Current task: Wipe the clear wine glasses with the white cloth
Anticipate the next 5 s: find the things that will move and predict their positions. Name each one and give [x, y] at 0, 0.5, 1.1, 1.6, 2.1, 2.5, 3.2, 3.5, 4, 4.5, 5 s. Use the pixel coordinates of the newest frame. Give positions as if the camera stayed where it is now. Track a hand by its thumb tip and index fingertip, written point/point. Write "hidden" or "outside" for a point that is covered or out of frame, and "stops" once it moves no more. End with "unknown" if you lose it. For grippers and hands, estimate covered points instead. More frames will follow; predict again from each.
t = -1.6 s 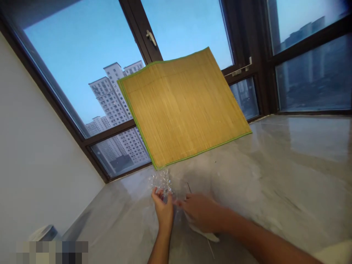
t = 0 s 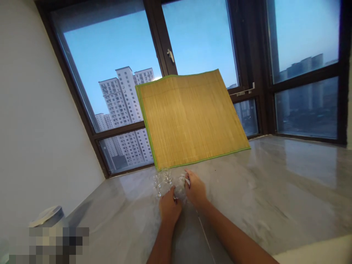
white cloth: [184, 183] [178, 187] [177, 196] [177, 197] [179, 194] [193, 175] [186, 187] [183, 191] [204, 175] [203, 176] [187, 185]
clear wine glass: [178, 191] [174, 191] [174, 196] [174, 197] [174, 195] [164, 191] [175, 192] [184, 182] [208, 171] stops
left hand: [175, 200]/[176, 186] [171, 199]/[170, 187] [173, 200]/[173, 192] [173, 203]/[175, 193] [172, 202]/[175, 191] [165, 194]/[163, 188] [172, 199]/[174, 186] [159, 191]/[161, 189] [158, 190]/[161, 186] [160, 190]/[163, 183] [157, 190]/[158, 192]
right hand: [188, 182]/[184, 171] [180, 195]/[179, 174] [178, 206]/[174, 181] [180, 207]/[176, 179] [180, 195]/[178, 176] [193, 172]/[195, 165] unknown

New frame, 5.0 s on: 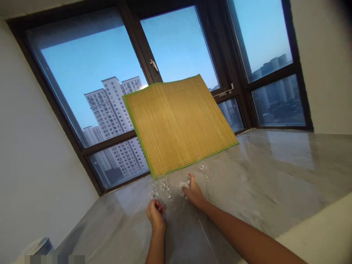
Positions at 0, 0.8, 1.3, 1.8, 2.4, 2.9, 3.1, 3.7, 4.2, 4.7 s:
white cloth: [184, 188] [185, 188] [180, 195] [188, 181] [182, 191] [183, 189] [182, 190] [179, 191] [179, 196] [179, 187]
clear wine glass: [155, 192] [156, 192] [167, 195] [176, 198] [174, 196] [175, 194] [174, 195] [173, 196] [174, 198] [173, 193]
left hand: [155, 199]/[157, 201] [155, 196]/[153, 197] [171, 197]/[163, 190] [179, 202]/[173, 191] [177, 201]/[170, 191] [178, 201]/[172, 191] [178, 201]/[172, 191] [175, 202]/[169, 192] [178, 202]/[173, 191] [175, 199]/[169, 192]
right hand: [185, 187]/[188, 174] [187, 187]/[188, 175] [179, 194]/[179, 179] [188, 182]/[192, 169] [185, 189]/[183, 176] [186, 191]/[184, 174] [186, 191]/[184, 175] [183, 200]/[176, 184] [181, 199]/[175, 184] [184, 190]/[185, 173]

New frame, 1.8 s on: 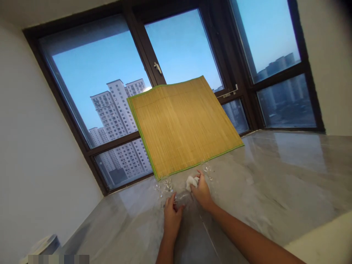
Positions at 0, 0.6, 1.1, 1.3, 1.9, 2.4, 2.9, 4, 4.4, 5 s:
white cloth: [192, 183] [186, 193] [187, 191] [186, 192] [182, 193] [183, 198] [183, 189] [182, 195] [185, 187] [184, 206]
clear wine glass: [180, 200] [179, 198] [180, 196] [179, 196] [178, 198] [179, 199] [178, 195] [178, 197] [179, 192] [174, 195]
left hand: [183, 204]/[177, 193] [180, 203]/[174, 192] [182, 203]/[176, 192] [181, 203]/[175, 193] [179, 204]/[173, 193] [181, 204]/[176, 193] [179, 201]/[172, 193] [182, 202]/[175, 192] [177, 199]/[170, 192] [174, 197]/[165, 189]
right hand: [192, 184]/[196, 171] [189, 191]/[187, 178] [190, 193]/[188, 176] [190, 193]/[188, 176] [187, 202]/[180, 186] [185, 202]/[179, 186] [188, 192]/[188, 175] [186, 193]/[186, 181] [189, 186]/[191, 176] [180, 198]/[182, 179]

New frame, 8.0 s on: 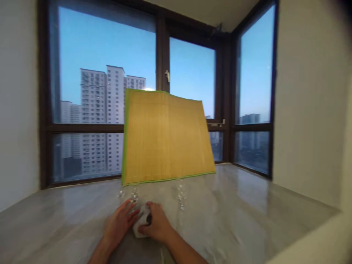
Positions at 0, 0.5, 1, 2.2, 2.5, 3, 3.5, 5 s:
white cloth: [142, 221] [146, 217] [156, 216] [158, 203] [155, 208] [155, 208] [150, 207] [148, 207]
clear wine glass: [134, 202] [134, 202] [138, 204] [145, 207] stops
left hand: [127, 206]/[131, 200] [130, 204]/[133, 201] [133, 201]/[132, 200] [144, 214]/[141, 202] [143, 217]/[142, 203] [143, 215]/[141, 203] [140, 214]/[137, 202] [143, 214]/[141, 203]
right hand: [142, 233]/[147, 204] [143, 228]/[149, 201] [154, 216]/[156, 195] [158, 202]/[163, 189] [158, 204]/[159, 193] [157, 204]/[164, 190] [150, 214]/[153, 194] [154, 208]/[156, 192]

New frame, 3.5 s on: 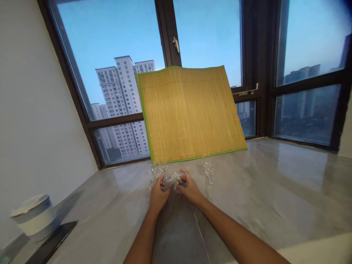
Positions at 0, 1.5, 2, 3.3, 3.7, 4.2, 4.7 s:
white cloth: [178, 180] [175, 181] [177, 182] [174, 180] [176, 181] [175, 180] [182, 174]
clear wine glass: [172, 180] [172, 182] [174, 182] [171, 181] [173, 181] [172, 181] [163, 182]
left hand: [169, 186]/[165, 177] [173, 186]/[169, 178] [174, 189]/[173, 178] [173, 185]/[169, 178] [175, 188]/[172, 178] [175, 188]/[170, 177] [162, 178]/[160, 176]
right hand: [178, 186]/[179, 170] [181, 181]/[181, 169] [182, 179]/[182, 175] [180, 181]/[179, 172] [179, 180]/[180, 173] [179, 178]/[180, 170] [186, 171]/[188, 167]

